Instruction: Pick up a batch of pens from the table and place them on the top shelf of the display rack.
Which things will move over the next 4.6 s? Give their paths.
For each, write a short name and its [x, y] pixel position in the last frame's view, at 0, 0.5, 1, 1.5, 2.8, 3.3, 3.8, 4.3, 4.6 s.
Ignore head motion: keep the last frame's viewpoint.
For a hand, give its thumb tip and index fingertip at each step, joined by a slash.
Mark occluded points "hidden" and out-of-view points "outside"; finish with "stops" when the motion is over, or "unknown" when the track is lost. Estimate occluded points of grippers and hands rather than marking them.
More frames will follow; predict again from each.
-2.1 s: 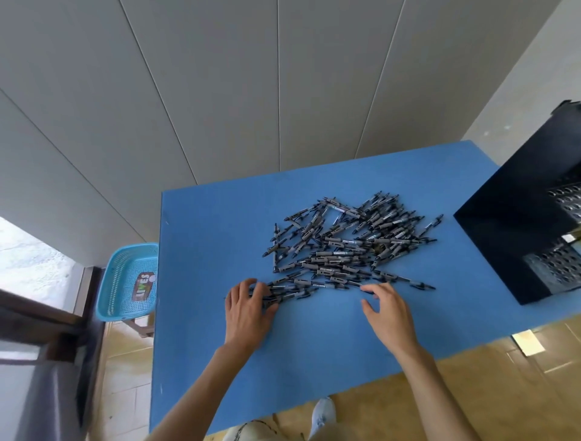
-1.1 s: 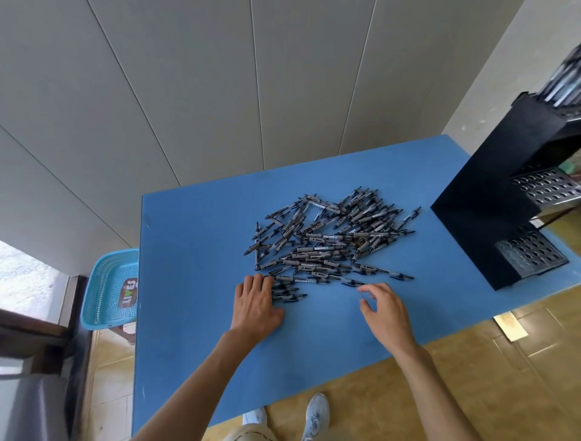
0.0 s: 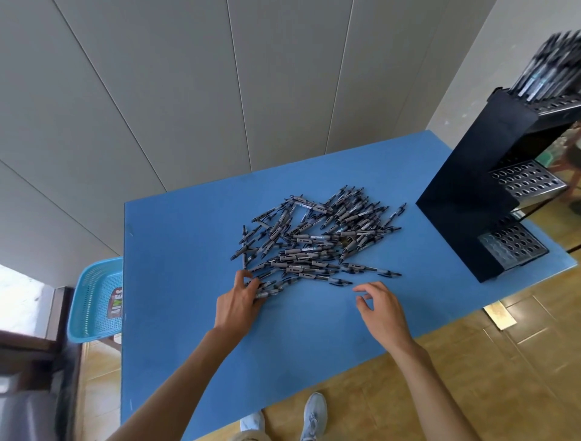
bunch of black gel pens: [266, 286] [262, 285] [236, 294] [217, 276] [578, 271] outside [570, 164] [573, 136] [561, 127]
left hand: [261, 305]/[256, 295] [254, 294]/[247, 289] [226, 309]/[227, 306] [229, 277]/[226, 289] outside outside outside outside outside/[580, 138]
right hand: [358, 297]/[352, 290] [347, 291]/[341, 285] [320, 295]/[314, 289] [319, 307]/[313, 301] outside outside outside outside outside

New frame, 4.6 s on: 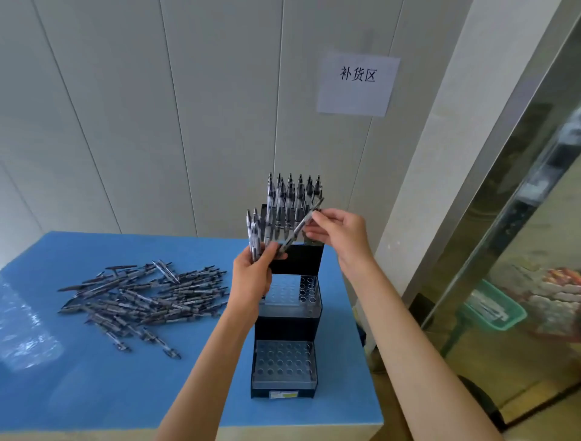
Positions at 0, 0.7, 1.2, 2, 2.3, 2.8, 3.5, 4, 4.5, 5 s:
bunch of black gel pens: [258, 238] [242, 224] [243, 230] [267, 224] [262, 226] [236, 219] [239, 224] [236, 224] [212, 229] [200, 223]
black gel pen: [300, 226] [316, 186] [313, 206] hidden hidden hidden hidden hidden hidden hidden
black gel pen: hidden hidden [263, 221] [295, 217] [297, 209] [324, 182] [320, 208] hidden hidden hidden
black gel pen: hidden hidden hidden hidden hidden hidden [255, 212] [267, 208] [275, 188] [270, 193]
left hand: [271, 243]/[276, 253] [254, 228]/[259, 231] [255, 237]/[259, 245] [282, 229]/[288, 234] [273, 228]/[280, 238] [244, 229]/[257, 225] [247, 232]/[259, 239] [260, 231]/[260, 230] [220, 238]/[230, 235] [206, 233]/[214, 240]
right hand: [314, 218]/[310, 217] [324, 180]/[320, 179] [314, 201]/[313, 197] [302, 215]/[296, 209] [310, 198]/[307, 196] [332, 173]/[328, 171] [323, 200]/[325, 201] [275, 200]/[275, 200] [286, 175]/[286, 175] [274, 177]/[275, 177]

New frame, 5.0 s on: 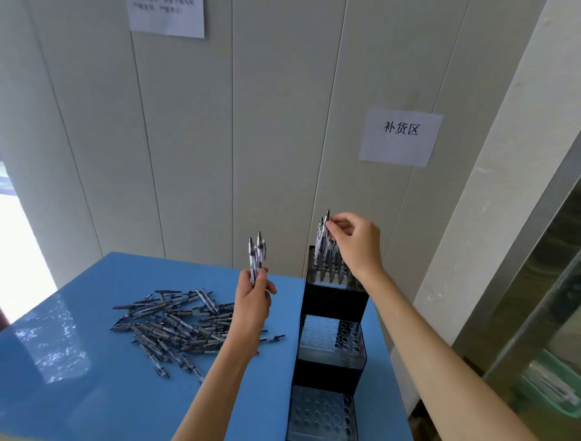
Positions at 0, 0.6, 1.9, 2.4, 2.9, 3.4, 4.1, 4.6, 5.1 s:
bunch of black gel pens: [257, 259] [270, 265] [274, 250] [284, 247] [297, 244] hidden hidden hidden hidden
black gel pen: [322, 236] [320, 250] hidden hidden hidden hidden hidden hidden hidden
black gel pen: hidden [282, 258] [338, 228] [334, 242] [333, 253] hidden hidden hidden hidden
black gel pen: hidden hidden [274, 250] [284, 247] [297, 244] [338, 241] [341, 250] [335, 257] hidden
left hand: [261, 269]/[267, 277] [274, 271]/[283, 278] [273, 256]/[280, 265] [283, 251]/[292, 255] [297, 249]/[304, 255] [325, 262]/[321, 261] [313, 272]/[302, 252] [303, 286]/[290, 256] [211, 375]/[194, 340]
right hand: [328, 222]/[329, 222] [325, 242]/[323, 243] [348, 222]/[345, 221] [339, 233]/[337, 232] [341, 248]/[339, 246] [349, 235]/[345, 233] [346, 240]/[344, 236] [345, 263]/[345, 265] [259, 340]/[259, 330]

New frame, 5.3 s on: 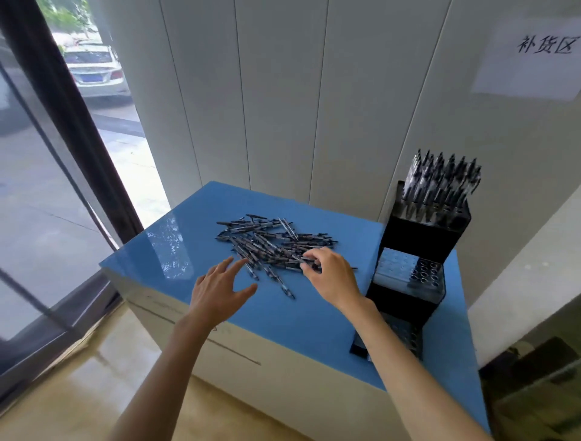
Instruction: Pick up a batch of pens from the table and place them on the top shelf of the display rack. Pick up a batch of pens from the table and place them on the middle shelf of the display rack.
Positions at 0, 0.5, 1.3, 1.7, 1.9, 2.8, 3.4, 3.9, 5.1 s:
bunch of black gel pens: hidden hidden [241, 255] [241, 255] [241, 255] [244, 265] [238, 262] [212, 224] [265, 265]
left hand: [256, 281]/[245, 255] [173, 275]/[171, 253] [219, 269]/[228, 251] [236, 267]/[245, 245] [237, 269]/[245, 251] [243, 274]/[255, 265] [239, 274]/[237, 268] [225, 232]/[210, 242] [268, 273]/[273, 270]
right hand: [302, 262]/[303, 255] [245, 270]/[253, 261] [260, 267]/[266, 263] [272, 276]/[278, 273] [276, 282]/[280, 280] [285, 275]/[286, 273] [286, 272]/[285, 269] [272, 260]/[271, 258] [297, 274]/[295, 270]

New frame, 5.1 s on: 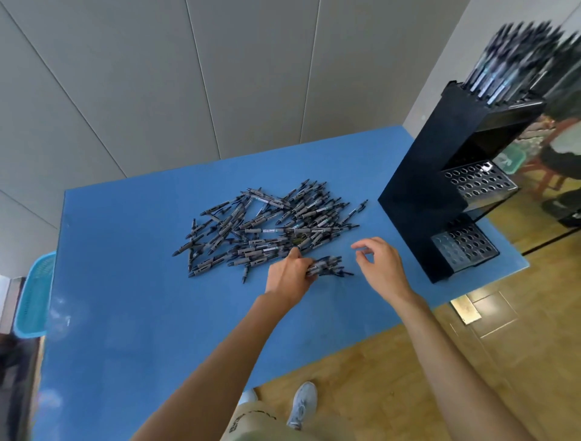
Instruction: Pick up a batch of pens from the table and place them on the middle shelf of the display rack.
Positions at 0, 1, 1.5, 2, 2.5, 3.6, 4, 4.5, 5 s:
bunch of black gel pens: [316, 267] [239, 292] [210, 285] [305, 241] [496, 242] outside outside [552, 126] [541, 120]
black gel pen: hidden hidden hidden hidden [499, 225] outside outside outside [540, 78]
black gel pen: hidden hidden hidden hidden hidden hidden hidden [539, 106] [533, 94]
left hand: [314, 271]/[310, 262] [252, 279]/[249, 299] [232, 283]/[224, 299] [317, 244]/[318, 252] [486, 249]/[488, 256] outside outside/[577, 141] [544, 126]/[523, 144] [528, 121]/[519, 128]
right hand: [359, 252]/[351, 249] [331, 258]/[324, 255] [330, 268]/[321, 267] [408, 260]/[398, 255] [564, 261]/[547, 254] outside outside outside [548, 67]/[539, 71]

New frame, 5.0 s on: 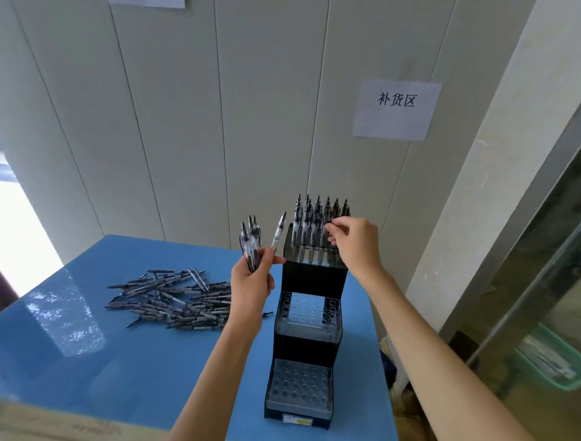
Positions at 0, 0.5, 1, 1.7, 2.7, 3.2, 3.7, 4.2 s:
bunch of black gel pens: [251, 246] [275, 244] [283, 244] [262, 242] [272, 247] [288, 244] [294, 248] [260, 247]
black gel pen: [278, 234] [304, 235] [323, 228] [343, 211] [336, 238] hidden hidden hidden
black gel pen: hidden hidden hidden hidden [282, 243] [315, 235] [328, 229] [356, 212]
left hand: [267, 250]/[275, 256] [294, 248]/[298, 253] [298, 248]/[302, 257] [265, 247]/[278, 251] [276, 259]/[287, 264] [305, 249]/[310, 260] [301, 251]/[313, 265] [268, 255]/[280, 255]
right hand: [327, 225]/[326, 227] [327, 226]/[325, 229] [336, 219]/[332, 219] [352, 202]/[348, 201] [341, 226]/[339, 226] [330, 229]/[327, 229] [342, 221]/[338, 217] [367, 201]/[364, 198]

